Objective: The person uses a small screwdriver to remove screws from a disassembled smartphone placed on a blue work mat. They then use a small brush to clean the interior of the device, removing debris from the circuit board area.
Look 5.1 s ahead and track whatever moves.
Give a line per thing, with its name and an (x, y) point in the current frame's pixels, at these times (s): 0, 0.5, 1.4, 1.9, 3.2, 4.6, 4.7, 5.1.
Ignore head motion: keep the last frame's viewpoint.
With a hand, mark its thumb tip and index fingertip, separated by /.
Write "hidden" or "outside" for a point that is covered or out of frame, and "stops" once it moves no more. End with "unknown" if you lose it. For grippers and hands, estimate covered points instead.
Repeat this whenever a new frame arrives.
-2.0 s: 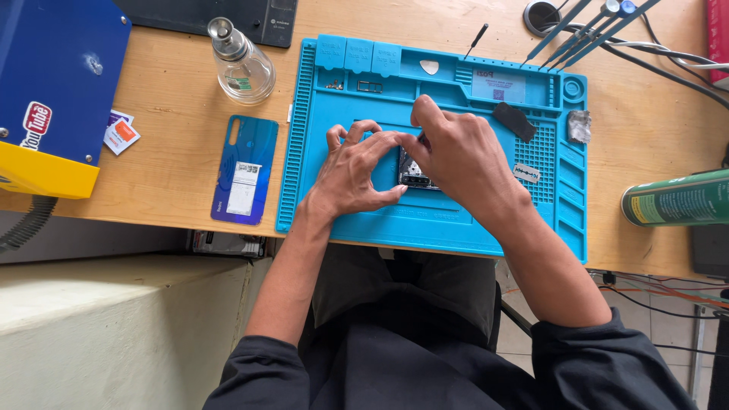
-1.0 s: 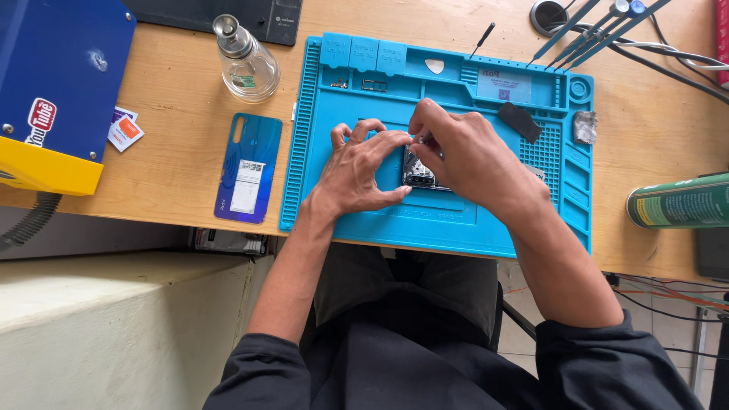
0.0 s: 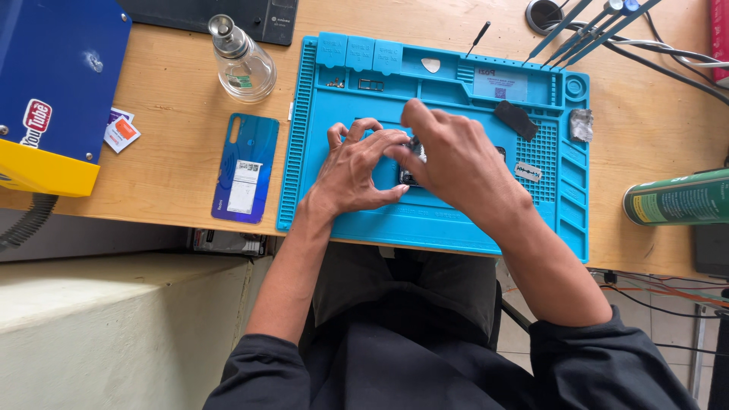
right hand: (393, 154)/(402, 126) (408, 156)/(406, 136) (393, 145)/(405, 129) (410, 152)/(405, 137) (404, 150)/(412, 134) (407, 142)/(413, 129) (406, 148)/(412, 138) (402, 156)/(409, 136)

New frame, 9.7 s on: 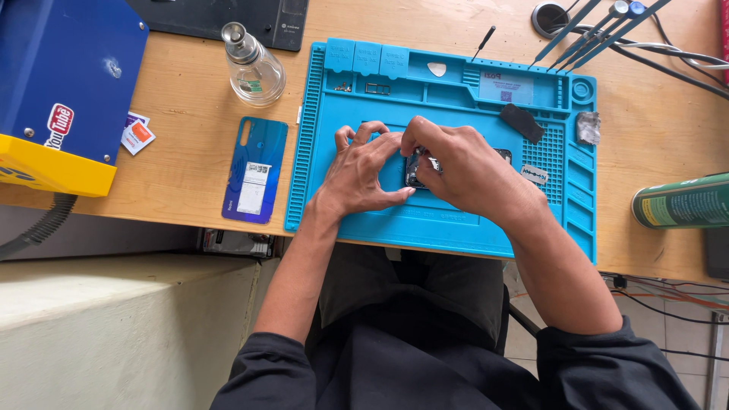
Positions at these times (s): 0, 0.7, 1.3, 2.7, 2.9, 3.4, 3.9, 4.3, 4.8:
small dark metal precision screwdriver: (421, 150) (427, 148) (429, 148) (463, 130) (464, 134) (495, 140) (474, 162) (470, 164) (462, 161)
left hand: (409, 190)/(413, 145) (409, 190)/(413, 144) (409, 190)/(415, 144) (410, 172)/(413, 150) (409, 163)/(406, 159) (398, 150)/(393, 153) (396, 149)/(395, 152) (395, 145)/(398, 147) (395, 145)/(399, 147)
right hand: (416, 160)/(406, 149) (421, 159)/(414, 144) (419, 160)/(420, 140) (438, 143)/(449, 107) (439, 145)/(453, 112) (473, 140)/(515, 99) (456, 167)/(490, 132) (449, 168)/(475, 132) (443, 166)/(461, 133)

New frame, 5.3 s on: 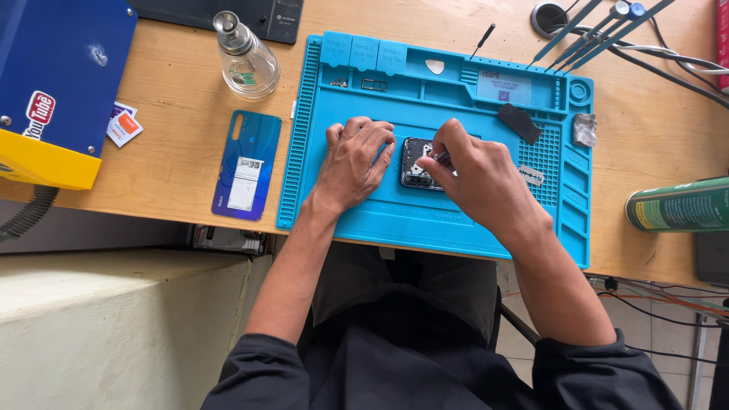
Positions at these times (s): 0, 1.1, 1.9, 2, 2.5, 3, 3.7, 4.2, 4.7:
small dark metal precision screwdriver: (441, 156) (440, 145) (443, 154) (444, 151) (447, 151) (443, 158) (442, 163) (450, 158) (456, 156)
right hand: (425, 165)/(438, 150) (426, 165)/(425, 134) (430, 165)/(430, 145) (431, 160)/(435, 141) (435, 158)/(437, 143) (436, 170)/(429, 148) (435, 170)/(429, 154) (437, 159)/(445, 150) (440, 160)/(452, 149)

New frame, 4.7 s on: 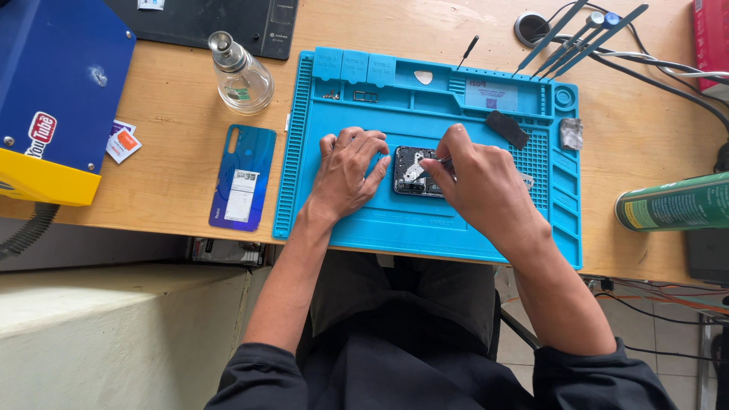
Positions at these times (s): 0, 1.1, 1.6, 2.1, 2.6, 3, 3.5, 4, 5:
small dark metal precision screwdriver: (445, 163) (435, 165) (436, 162) (434, 161) (434, 166) (437, 160) (427, 169) (437, 163) (437, 163)
right hand: (431, 168)/(442, 157) (423, 173)/(423, 160) (425, 166)/(428, 153) (418, 166)/(428, 149) (424, 175)/(419, 157) (426, 167)/(429, 152) (413, 176)/(412, 157) (423, 172)/(427, 157) (421, 169)/(433, 152)

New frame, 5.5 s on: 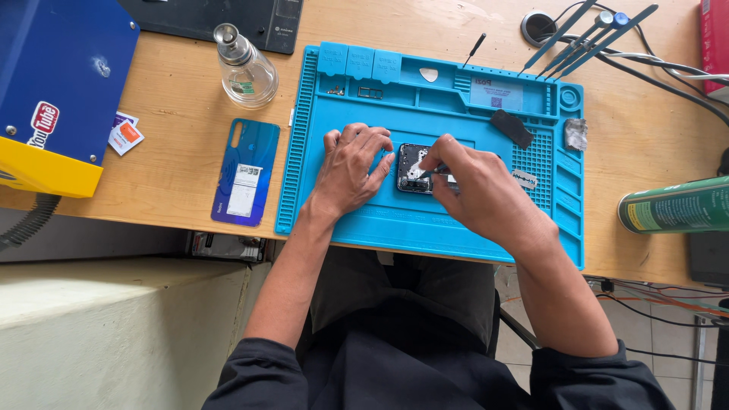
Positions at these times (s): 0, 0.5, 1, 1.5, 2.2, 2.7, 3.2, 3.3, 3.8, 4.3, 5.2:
small dark metal precision screwdriver: (440, 170) (446, 161) (451, 158) (440, 168) (438, 168) (435, 173) (466, 156) (470, 154) (460, 160) (493, 163) (475, 185)
left hand: (391, 154)/(391, 153) (391, 154)/(391, 152) (391, 154)/(391, 153) (391, 154)/(391, 152) (390, 154)/(391, 153) (390, 154)/(391, 152) (396, 159)/(398, 155) (400, 166)/(404, 158) (403, 170)/(404, 163) (395, 163)/(392, 161) (394, 162)/(391, 161)
right hand: (433, 178)/(428, 162) (433, 170)/(438, 158) (435, 163)/(448, 151) (426, 175)/(431, 161) (423, 172)/(429, 159) (426, 179)/(422, 166) (448, 164)/(463, 151) (450, 160)/(469, 147) (439, 164)/(459, 152) (467, 169)/(505, 137) (459, 188)/(490, 156)

